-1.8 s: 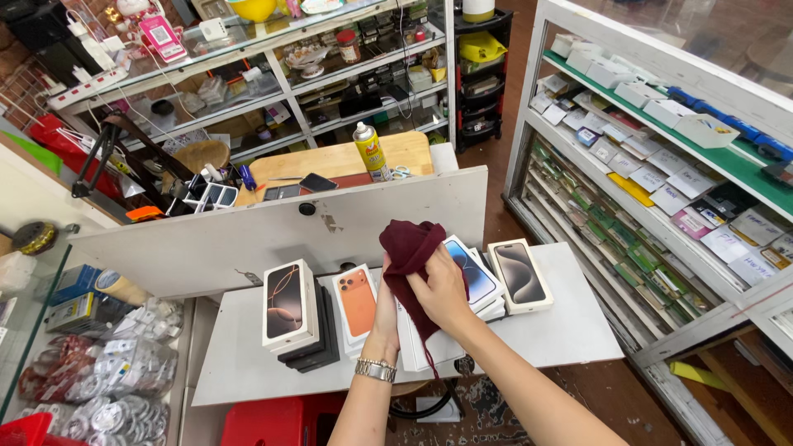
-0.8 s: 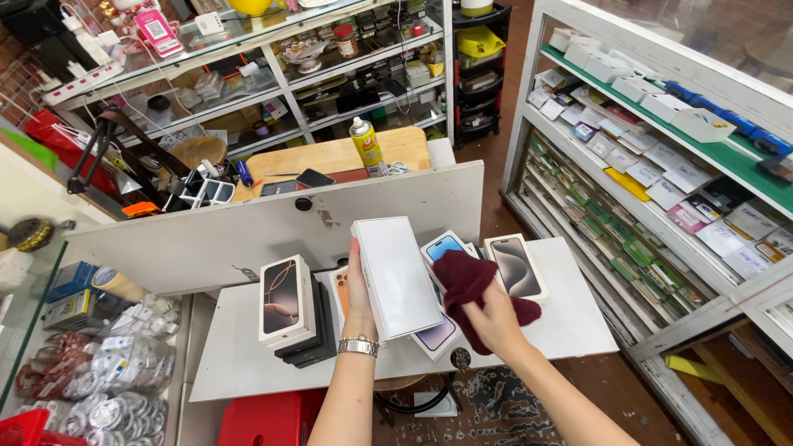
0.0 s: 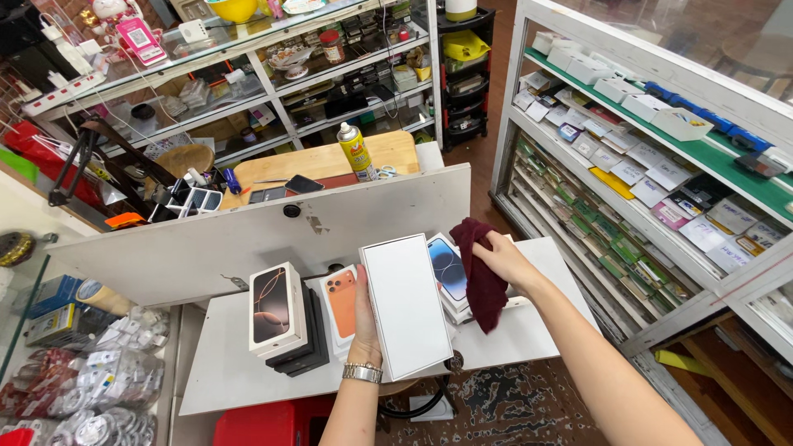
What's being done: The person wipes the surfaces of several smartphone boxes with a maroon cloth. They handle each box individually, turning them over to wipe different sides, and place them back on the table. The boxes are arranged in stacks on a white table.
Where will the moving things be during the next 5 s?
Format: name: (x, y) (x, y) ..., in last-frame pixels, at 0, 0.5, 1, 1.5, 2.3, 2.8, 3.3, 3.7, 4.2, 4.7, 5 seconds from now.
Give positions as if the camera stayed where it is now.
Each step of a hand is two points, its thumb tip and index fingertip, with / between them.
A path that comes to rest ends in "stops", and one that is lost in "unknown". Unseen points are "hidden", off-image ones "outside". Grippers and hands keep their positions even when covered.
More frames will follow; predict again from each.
maroon cloth: (480, 270) (503, 278) (509, 320) (490, 309) (500, 280) (540, 262) (484, 275) (530, 337) (519, 321) (532, 333) (509, 279)
white box picturing a dark blue phone: (405, 305) (435, 271) (483, 264) (470, 261) (487, 289) (478, 296) (470, 266) (460, 257) (505, 234) (462, 240) (473, 236)
left hand: (359, 267)/(414, 260) (387, 227)/(453, 229) (432, 213)/(493, 217) (419, 209)/(477, 214) (455, 244)/(483, 244) (438, 248)/(477, 253) (439, 225)/(475, 229) (418, 215)/(450, 220) (425, 230)/(456, 229) (403, 232)/(450, 210) (427, 234)/(457, 219)
right hand: (468, 245)/(466, 241) (523, 275)/(517, 261) (539, 298)/(541, 296) (496, 308)/(502, 299) (473, 291)/(478, 282) (534, 237)/(542, 238) (462, 321)/(475, 291) (517, 335)/(517, 313) (528, 282)/(536, 261) (523, 303)/(529, 278) (485, 307)/(489, 299)

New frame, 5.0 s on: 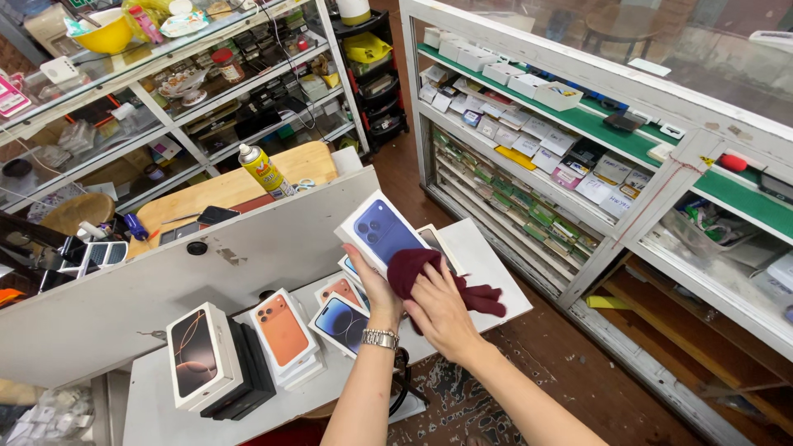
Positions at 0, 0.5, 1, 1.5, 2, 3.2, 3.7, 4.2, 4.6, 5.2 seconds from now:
maroon cloth: (428, 275) (459, 283) (439, 266) (476, 247) (549, 345) (412, 299) (343, 330) (338, 334) (306, 323) (289, 292)
white box picturing a dark blue phone: (387, 240) (395, 257) (424, 291) (432, 273) (491, 296) stops
white box picturing an orange phone: (283, 330) (283, 330) (283, 330) (283, 330) (283, 330) (283, 330) (283, 330) (276, 326) (267, 302) (307, 305)
left hand: (344, 247)/(375, 225) (350, 229)/(397, 224) (394, 248)/(431, 246) (396, 239)/(439, 249) (481, 279)/(478, 283) (354, 271)/(355, 275) (325, 337)/(265, 329) (316, 337)/(259, 330) (241, 329)/(277, 303) (281, 317)/(310, 305)
right hand: (410, 307)/(414, 298) (432, 310)/(427, 298) (416, 255)/(418, 242) (465, 235)/(465, 223) (528, 304)/(525, 309) (400, 261)/(394, 265) (329, 291)/(327, 297) (327, 293)/(325, 302) (301, 310)/(300, 294) (291, 323)/(293, 307)

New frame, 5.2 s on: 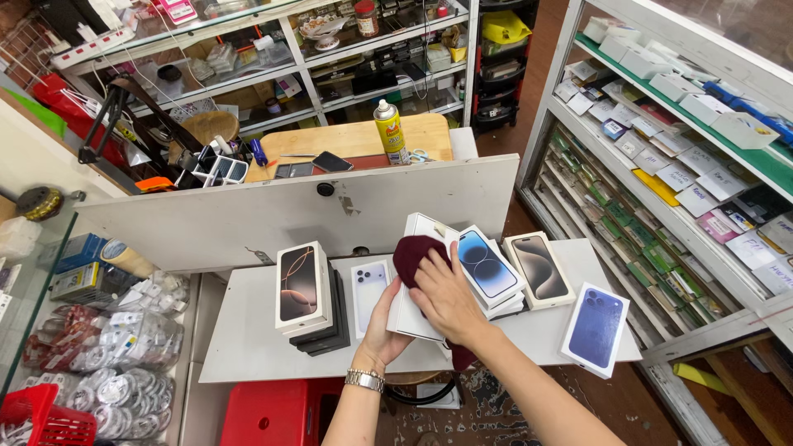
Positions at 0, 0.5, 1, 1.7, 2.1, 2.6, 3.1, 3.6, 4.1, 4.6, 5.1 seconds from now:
maroon cloth: (419, 263) (459, 250) (439, 289) (415, 303) (429, 284) (434, 275) (421, 262) (456, 274) (441, 260) (458, 245) (436, 305)
white box picturing an orange phone: (421, 279) (430, 277) (400, 242) (393, 252) (400, 247) (418, 256) (411, 251) (420, 266) (420, 261) (427, 261) (374, 242)
left hand: (394, 282)/(421, 279) (411, 287)/(431, 283) (379, 252)/(403, 242) (370, 257)/(392, 244) (370, 254)/(402, 246) (396, 261)/(420, 257) (385, 261)/(413, 254) (394, 272)/(419, 267) (393, 263)/(416, 255) (396, 267)/(424, 261) (352, 241)/(382, 233)
right hand: (412, 294)/(414, 277) (446, 236)/(453, 230) (434, 283)/(436, 279) (423, 318)/(415, 301) (427, 311)/(425, 297) (419, 257)/(423, 237) (414, 287)/(412, 266) (437, 237)/(439, 225) (425, 246)/(429, 227) (449, 230)/(450, 224) (431, 281)/(430, 265)

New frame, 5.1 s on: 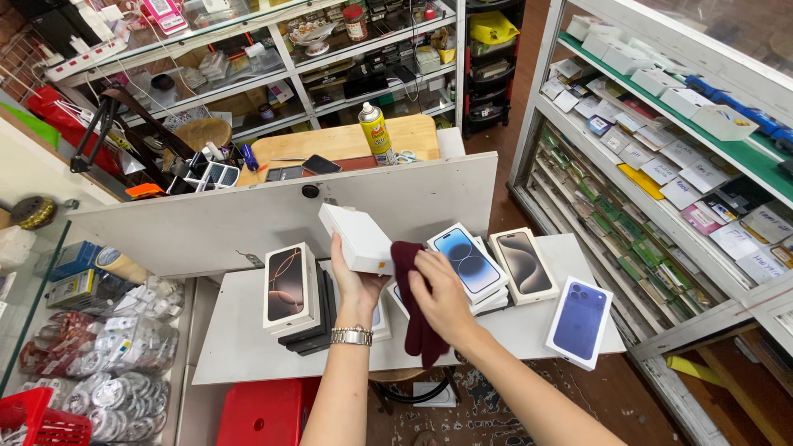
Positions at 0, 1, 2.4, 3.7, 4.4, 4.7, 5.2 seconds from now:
maroon cloth: (416, 297) (438, 266) (419, 256) (437, 268) (419, 292) (421, 270) (424, 305)
white box picturing an orange phone: (357, 239) (377, 241) (393, 285) (399, 279) (378, 279) (400, 287) (376, 265)
left hand: (336, 239)/(366, 230) (378, 252)/(358, 239) (417, 286)/(371, 255) (419, 319)/(377, 247) (394, 316)/(364, 249) (409, 326)/(384, 252) (401, 297)/(351, 240)
right hand: (411, 274)/(410, 259) (456, 231)/(443, 221) (407, 249)/(415, 237) (448, 216)/(439, 218) (405, 287)/(408, 277) (401, 242)/(405, 236) (402, 272)/(410, 263)

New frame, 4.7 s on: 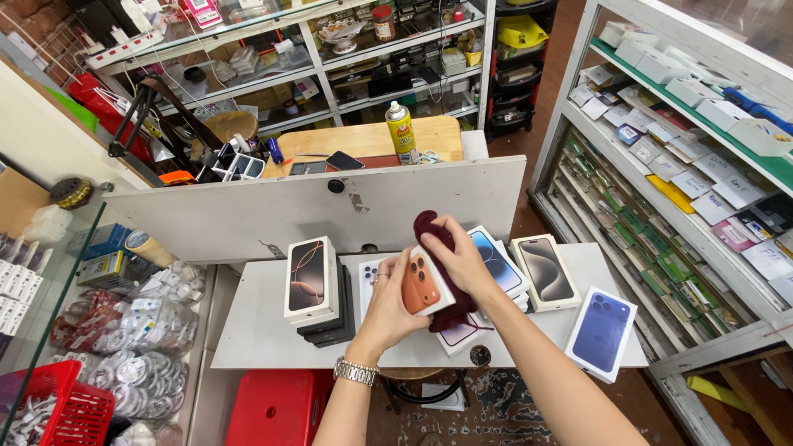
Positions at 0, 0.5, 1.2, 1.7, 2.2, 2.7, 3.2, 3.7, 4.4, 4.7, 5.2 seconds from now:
maroon cloth: (444, 266) (446, 301) (451, 278) (456, 279) (461, 281) (450, 286) (461, 282) (445, 318) (444, 297) (410, 271) (402, 268)
white box picturing an orange phone: (421, 282) (399, 259) (411, 282) (400, 280) (391, 270) (394, 276) (418, 289) (371, 261) (373, 281) (399, 291) (400, 292)
left hand: (429, 322)/(408, 247) (422, 293)/(375, 233) (424, 319)/(404, 244) (420, 317)/(406, 242) (419, 300)/(381, 237) (423, 281)/(362, 240) (395, 271)/(393, 262) (344, 249)/(347, 241) (330, 267)/(363, 250) (376, 267)/(391, 254) (365, 266)/(386, 248)
right hand: (425, 237)/(428, 232) (426, 267)/(433, 259) (429, 267)/(430, 255) (440, 278)/(439, 265) (443, 253)/(445, 245) (444, 264)/(447, 254) (442, 238)/(440, 233) (433, 286)/(433, 282) (448, 249)/(441, 252) (390, 244)/(388, 241) (380, 261)/(382, 252)

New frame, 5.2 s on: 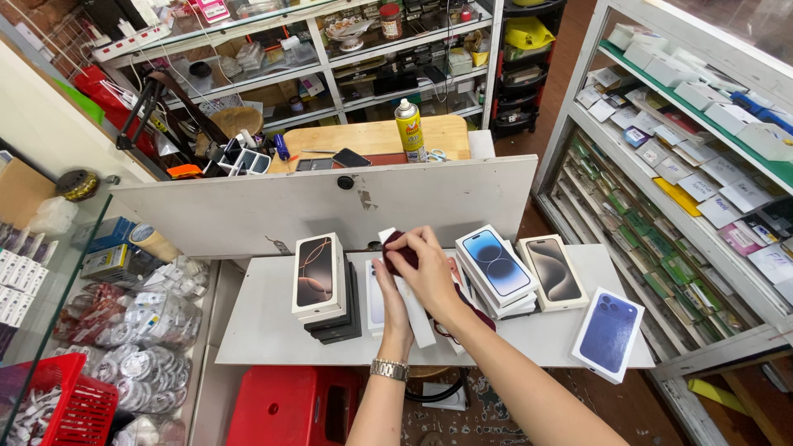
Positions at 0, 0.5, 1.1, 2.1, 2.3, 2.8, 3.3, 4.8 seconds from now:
maroon cloth: (411, 263) (436, 313) (418, 259) (517, 288) (617, 319) (680, 421) (633, 392) (444, 278)
white box picturing an orange phone: (408, 287) (362, 265) (411, 285) (442, 255) (511, 271) (597, 331) (612, 334) (607, 330)
left hand: (373, 261)/(394, 244) (329, 239)/(354, 232) (379, 253)/(411, 247) (401, 232)/(440, 231) (479, 242)/(509, 252) (577, 304)/(564, 306) (583, 315)/(563, 295) (385, 276)/(371, 278)
right hand: (390, 256)/(392, 247) (400, 320)/(402, 312) (404, 257)/(408, 249) (550, 250)/(536, 249) (687, 274)/(671, 271) (657, 350)/(646, 345) (642, 343)/(627, 344) (459, 238)/(447, 241)

